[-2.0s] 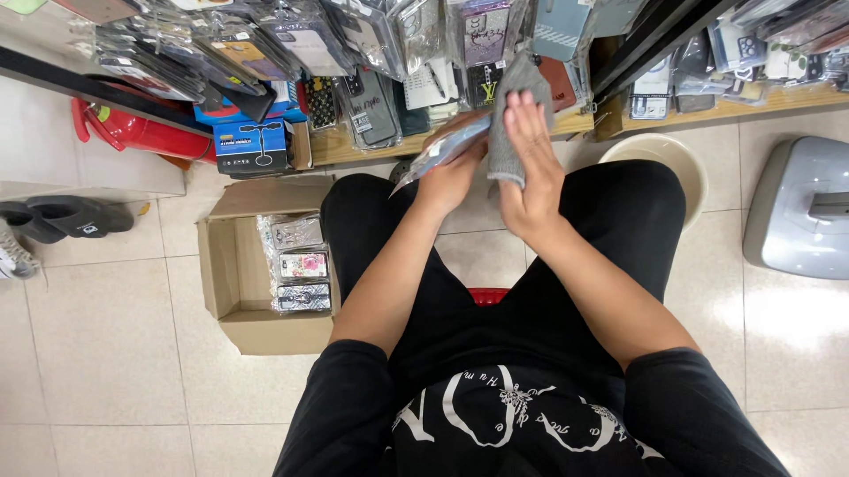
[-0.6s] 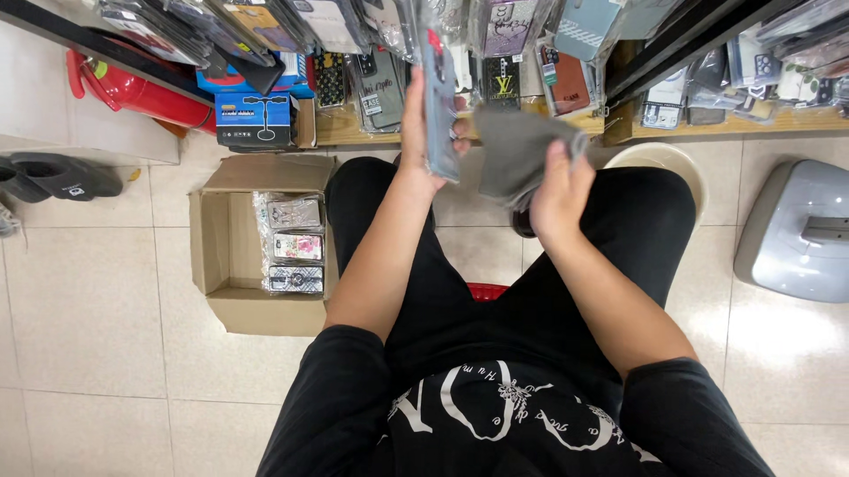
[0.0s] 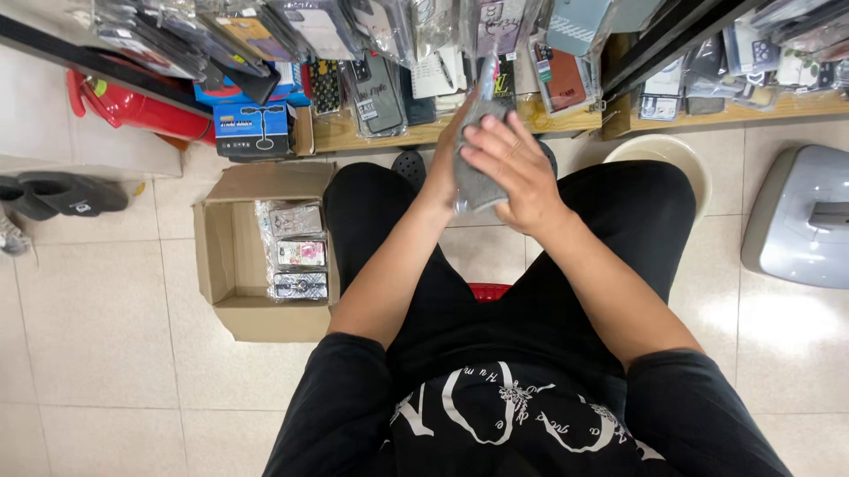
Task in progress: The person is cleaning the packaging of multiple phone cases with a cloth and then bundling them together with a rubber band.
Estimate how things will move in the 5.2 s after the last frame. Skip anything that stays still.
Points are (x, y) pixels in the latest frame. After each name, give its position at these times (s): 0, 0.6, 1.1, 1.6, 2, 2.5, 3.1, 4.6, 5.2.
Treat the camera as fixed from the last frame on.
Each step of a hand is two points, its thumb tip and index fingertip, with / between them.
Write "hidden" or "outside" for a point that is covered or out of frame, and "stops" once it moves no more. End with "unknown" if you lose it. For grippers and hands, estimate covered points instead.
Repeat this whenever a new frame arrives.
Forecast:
grey cleaning cloth: (483, 156) (532, 111) (493, 138) (545, 114) (548, 105) (527, 113) (556, 111) (482, 153) (585, 96)
bagged light blue phone case: (478, 126) (494, 164) (498, 124) (508, 132) (503, 147) (495, 156) (471, 134) (480, 111) (515, 159)
left hand: (477, 118)/(487, 89) (515, 149)/(523, 96) (504, 149)/(508, 137) (509, 149)/(527, 115) (508, 148)/(520, 99) (505, 144)/(518, 96) (469, 133)/(470, 73) (453, 89)/(491, 84) (508, 147)/(497, 108)
right hand: (466, 187)/(465, 151) (539, 138)/(530, 100) (476, 177)/(460, 140) (559, 111)/(544, 111) (583, 140)/(575, 78) (528, 166)/(514, 108) (592, 88)/(571, 81) (456, 215)/(442, 153) (603, 91)/(602, 97)

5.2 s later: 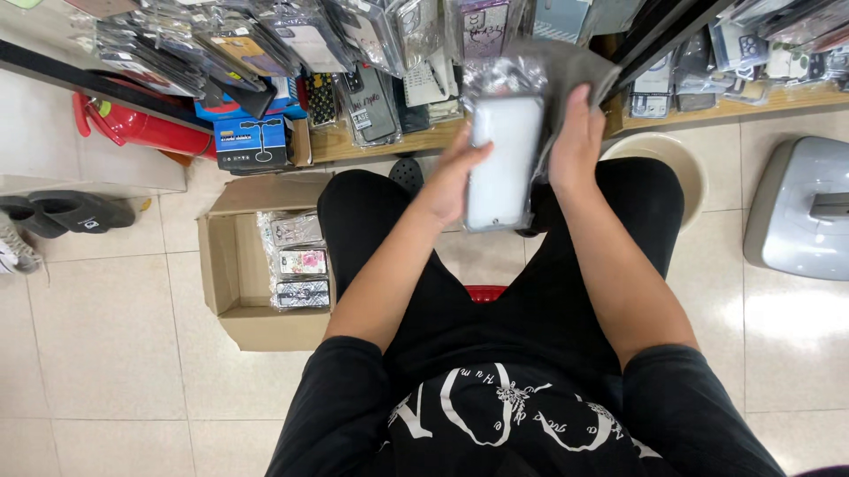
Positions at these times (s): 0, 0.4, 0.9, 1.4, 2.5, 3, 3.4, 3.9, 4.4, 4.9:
grey cleaning cloth: (568, 95) (452, 173) (502, 117) (507, 113) (509, 115) (555, 103) (493, 124) (538, 119) (517, 134) (562, 102)
bagged light blue phone case: (503, 159) (426, 102) (484, 162) (484, 167) (480, 149) (482, 160) (475, 172) (480, 163) (473, 142) (473, 132)
left hand: (493, 147)/(484, 111) (398, 87)/(406, 56) (464, 126)/(496, 112) (495, 159)/(508, 122) (494, 161)/(506, 150) (483, 154)/(499, 94) (491, 161)/(505, 152) (480, 147)/(483, 99) (465, 109)/(455, 98) (452, 116)/(476, 79)
right hand: (583, 89)/(586, 96) (443, 226)/(429, 170) (472, 152)/(468, 110) (517, 138)/(505, 93) (522, 129)/(497, 96) (560, 127)/(562, 72) (490, 136)/(475, 104) (556, 92)/(528, 110) (527, 108)/(509, 126) (573, 91)/(571, 72)

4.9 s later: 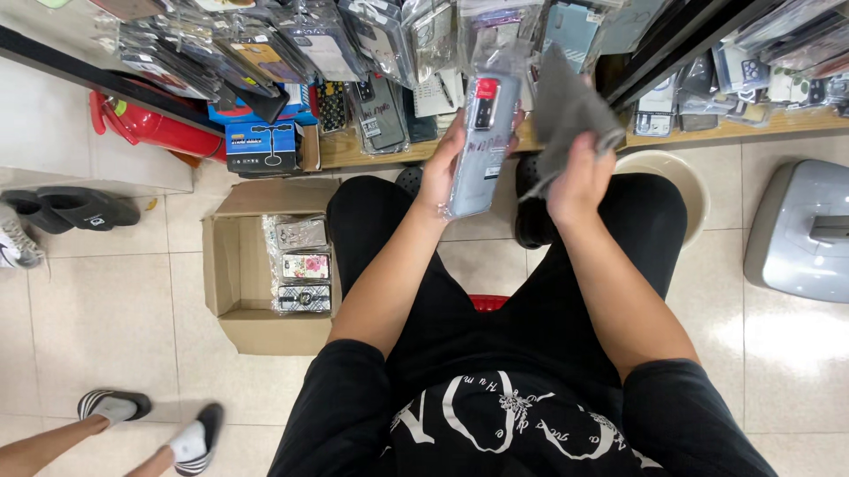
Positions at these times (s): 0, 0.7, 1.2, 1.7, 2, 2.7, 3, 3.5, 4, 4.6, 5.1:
grey cleaning cloth: (570, 117) (453, 199) (477, 184) (507, 156) (505, 155) (505, 156) (505, 157) (513, 175) (510, 158) (519, 146) (547, 145)
bagged light blue phone case: (483, 143) (424, 108) (422, 109) (462, 122) (460, 130) (434, 167) (444, 144) (482, 140) (454, 107) (299, 111) (380, 114)
left hand: (463, 127)/(488, 92) (389, 109)/(435, 64) (389, 103)/(430, 57) (482, 135)/(450, 82) (461, 136)/(460, 105) (433, 134)/(472, 123) (429, 114)/(454, 123) (453, 119)/(430, 113) (439, 121)/(429, 115) (264, 113)/(272, 113) (366, 103)/(362, 99)
right hand: (582, 107)/(580, 89) (441, 234)/(423, 206) (479, 172)/(488, 198) (517, 141)/(519, 127) (515, 142)/(517, 148) (513, 131)/(516, 153) (513, 130)/(515, 150) (520, 146)/(515, 160) (516, 141)/(524, 160) (537, 128)/(550, 160) (575, 127)/(580, 157)

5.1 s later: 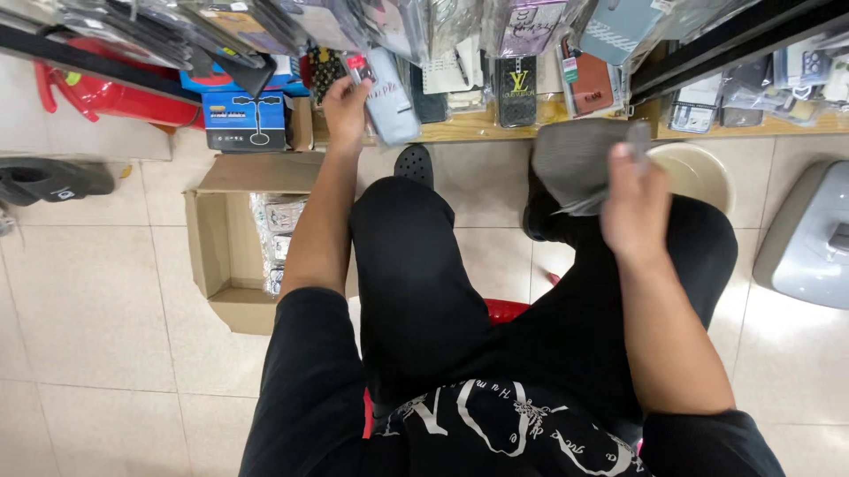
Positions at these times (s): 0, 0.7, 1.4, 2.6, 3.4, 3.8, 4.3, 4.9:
grey cleaning cloth: (584, 164) (729, 119) (729, 108) (724, 123) (695, 195) (516, 320) (532, 340) (559, 342)
bagged black phone case with gold LV logo: (516, 85) (516, 85) (510, 86) (606, 114) (561, 241) (514, 275) (483, 274) (497, 291)
left hand: (370, 82)/(365, 77) (384, 97)/(345, 83) (506, 120)/(491, 135) (560, 187)/(556, 148) (522, 233)/(545, 201) (464, 289)/(498, 253) (461, 285)/(474, 234) (508, 339)/(531, 288)
right hand: (621, 147)/(622, 184) (812, 110)/(784, 78) (828, 92)/(778, 89) (787, 118)/(749, 93) (657, 238)/(673, 226) (476, 393)/(460, 322) (546, 363)/(533, 303) (514, 413)/(531, 330)

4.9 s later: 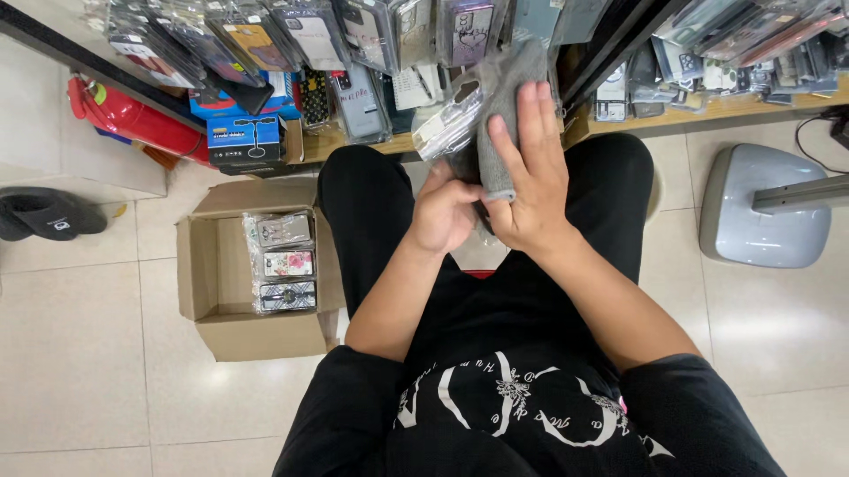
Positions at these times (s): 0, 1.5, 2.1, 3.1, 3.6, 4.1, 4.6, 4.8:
grey cleaning cloth: (512, 119) (484, 179) (502, 150) (535, 161) (541, 154) (536, 184) (536, 125) (551, 145)
bagged black phone case with gold LV logo: (470, 148) (483, 155) (502, 132) (449, 114) (450, 127) (428, 110) (459, 140) (470, 135)
left hand: (483, 188)/(494, 139) (418, 115)/(475, 98) (435, 136)/(475, 104) (472, 139)/(453, 98) (483, 148)/(461, 111) (454, 137)/(430, 106) (485, 169)/(477, 135) (491, 164)/(477, 118)
right hand: (491, 200)/(493, 121) (458, 235)/(446, 178) (471, 200)/(464, 149) (552, 167)/(519, 184) (508, 199)/(504, 185) (568, 190)/(556, 175) (508, 148)/(504, 94) (541, 144)/(543, 102)

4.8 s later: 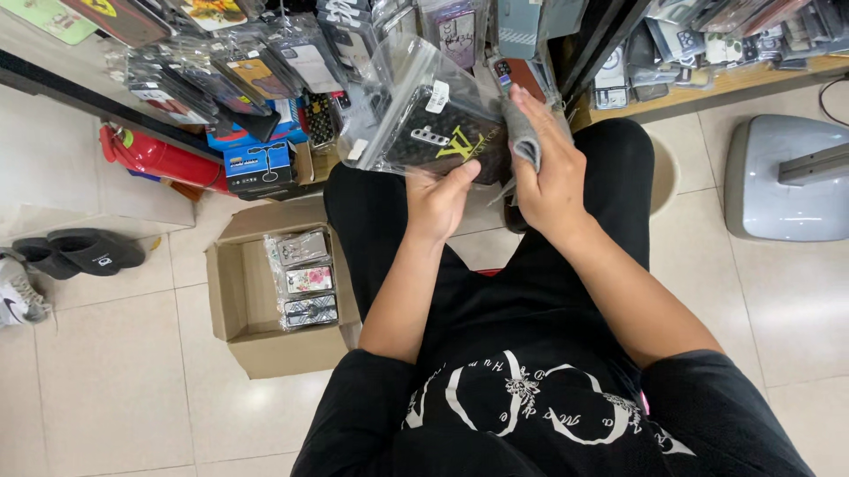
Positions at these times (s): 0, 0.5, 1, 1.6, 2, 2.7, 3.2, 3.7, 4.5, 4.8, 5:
grey cleaning cloth: (528, 138) (545, 145) (474, 194) (579, 130) (479, 141) (545, 149) (459, 216) (479, 107) (467, 170) (496, 91) (546, 65)
bagged black phone case with gold LV logo: (451, 138) (439, 128) (446, 121) (460, 145) (466, 145) (478, 146) (456, 146) (481, 172) (472, 145) (492, 178) (475, 160)
left hand: (475, 163)/(456, 121) (419, 143)/(420, 123) (396, 130)/(430, 100) (457, 142)/(432, 88) (489, 184)/(482, 165) (465, 140)/(404, 99) (411, 131)/(492, 120) (447, 176)/(489, 142) (406, 158)/(462, 130) (492, 176)/(468, 102) (442, 182)/(457, 119)
right hand: (518, 138)/(514, 98) (553, 137)/(539, 148) (461, 246)/(442, 203) (606, 132)/(600, 102) (443, 183)/(427, 139) (559, 115)/(529, 136) (445, 270)/(417, 233) (460, 139)/(431, 97) (451, 228)/(426, 174) (500, 119)/(473, 71) (574, 97)/(549, 106)

